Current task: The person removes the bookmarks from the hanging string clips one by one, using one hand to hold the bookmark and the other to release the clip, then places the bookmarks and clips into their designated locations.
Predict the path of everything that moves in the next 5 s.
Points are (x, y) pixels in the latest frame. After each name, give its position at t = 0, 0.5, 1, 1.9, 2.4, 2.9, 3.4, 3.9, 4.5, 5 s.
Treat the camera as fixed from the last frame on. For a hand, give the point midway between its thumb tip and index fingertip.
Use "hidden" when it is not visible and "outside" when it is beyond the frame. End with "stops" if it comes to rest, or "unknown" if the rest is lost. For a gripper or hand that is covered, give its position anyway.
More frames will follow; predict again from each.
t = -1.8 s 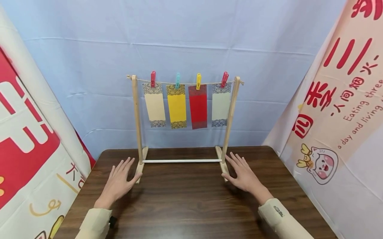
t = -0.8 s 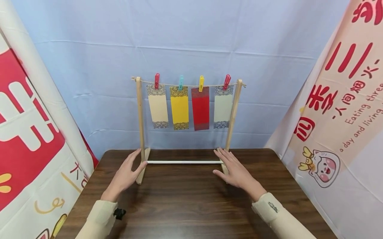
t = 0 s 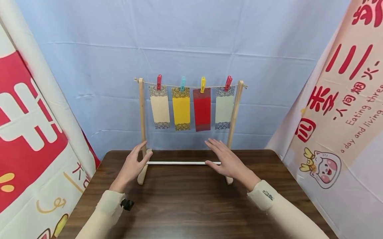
left hand: (154, 146) (156, 140) (157, 137) (160, 129) (162, 125) (162, 124) (162, 125) stops
right hand: (210, 152) (205, 144) (196, 133) (185, 114) (179, 99) (173, 86) (166, 80) (164, 76) (163, 79) (162, 80)

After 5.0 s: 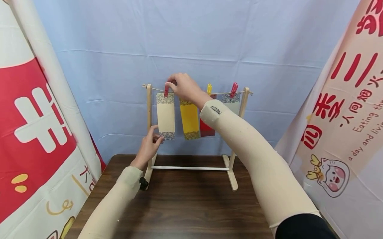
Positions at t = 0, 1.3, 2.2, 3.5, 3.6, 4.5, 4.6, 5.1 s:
cream bookmark: (166, 118) (163, 119) (161, 122) (157, 127) (157, 128) (152, 132) (152, 133) (151, 136)
red clothespin: (166, 90) (165, 88) (166, 86) (183, 101) (184, 103) (200, 116) (202, 118) (210, 125)
left hand: (167, 132) (163, 133) (162, 137) (159, 143) (158, 144) (155, 149) (154, 150) (153, 153)
right hand: (170, 86) (169, 83) (172, 86) (187, 103) (188, 105) (203, 116) (205, 118) (215, 125)

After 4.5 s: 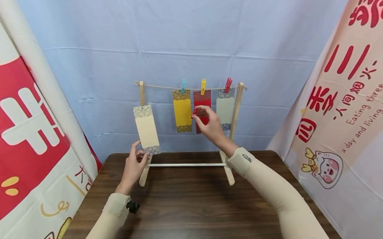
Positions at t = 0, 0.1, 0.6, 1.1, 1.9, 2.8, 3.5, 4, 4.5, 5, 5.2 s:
cream bookmark: (147, 131) (147, 131) (145, 135) (144, 138) (140, 144) (130, 152) (127, 156) (128, 158) (128, 161) (129, 164) (130, 166)
red clothespin: (194, 113) (196, 115) (205, 122) (213, 130) (223, 141) (233, 151) (238, 157) (241, 159) (242, 161) (241, 163) (241, 164)
left hand: (150, 147) (149, 148) (148, 151) (146, 154) (142, 161) (132, 167) (129, 172) (128, 174) (128, 175) stops
right hand: (198, 113) (200, 115) (210, 122) (216, 130) (226, 140) (237, 152) (241, 157) (244, 159) (245, 161) stops

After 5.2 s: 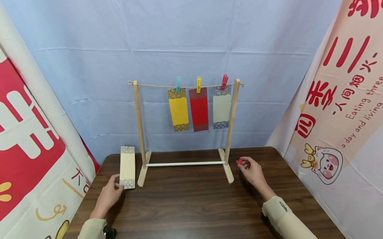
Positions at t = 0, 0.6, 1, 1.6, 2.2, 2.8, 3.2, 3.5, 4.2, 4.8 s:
red clothespin: (239, 162) (238, 162) (239, 163) (239, 166) (239, 167) (239, 168) (239, 169) (238, 169) (239, 173) (239, 173)
right hand: (244, 162) (243, 162) (243, 163) (243, 166) (242, 168) (242, 169) (242, 169) (243, 169) (244, 165) (243, 163)

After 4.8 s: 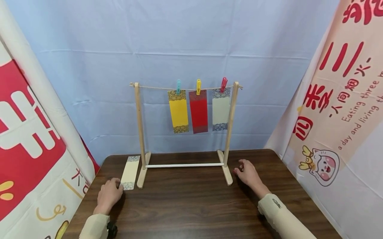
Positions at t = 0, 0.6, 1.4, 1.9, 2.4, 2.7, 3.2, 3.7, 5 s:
left hand: (125, 182) (128, 180) (135, 174) (141, 169) (145, 164) (149, 162) (155, 155) (162, 151) (173, 137)
right hand: (241, 165) (238, 160) (231, 154) (226, 148) (221, 143) (221, 139) (218, 132) (214, 125) (198, 106)

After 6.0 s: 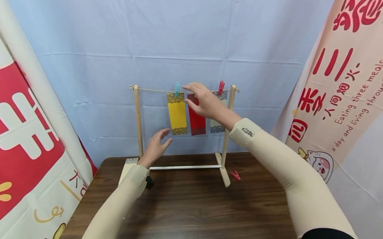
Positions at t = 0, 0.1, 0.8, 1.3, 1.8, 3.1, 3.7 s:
right hand: (188, 95) (187, 94) (185, 87) stops

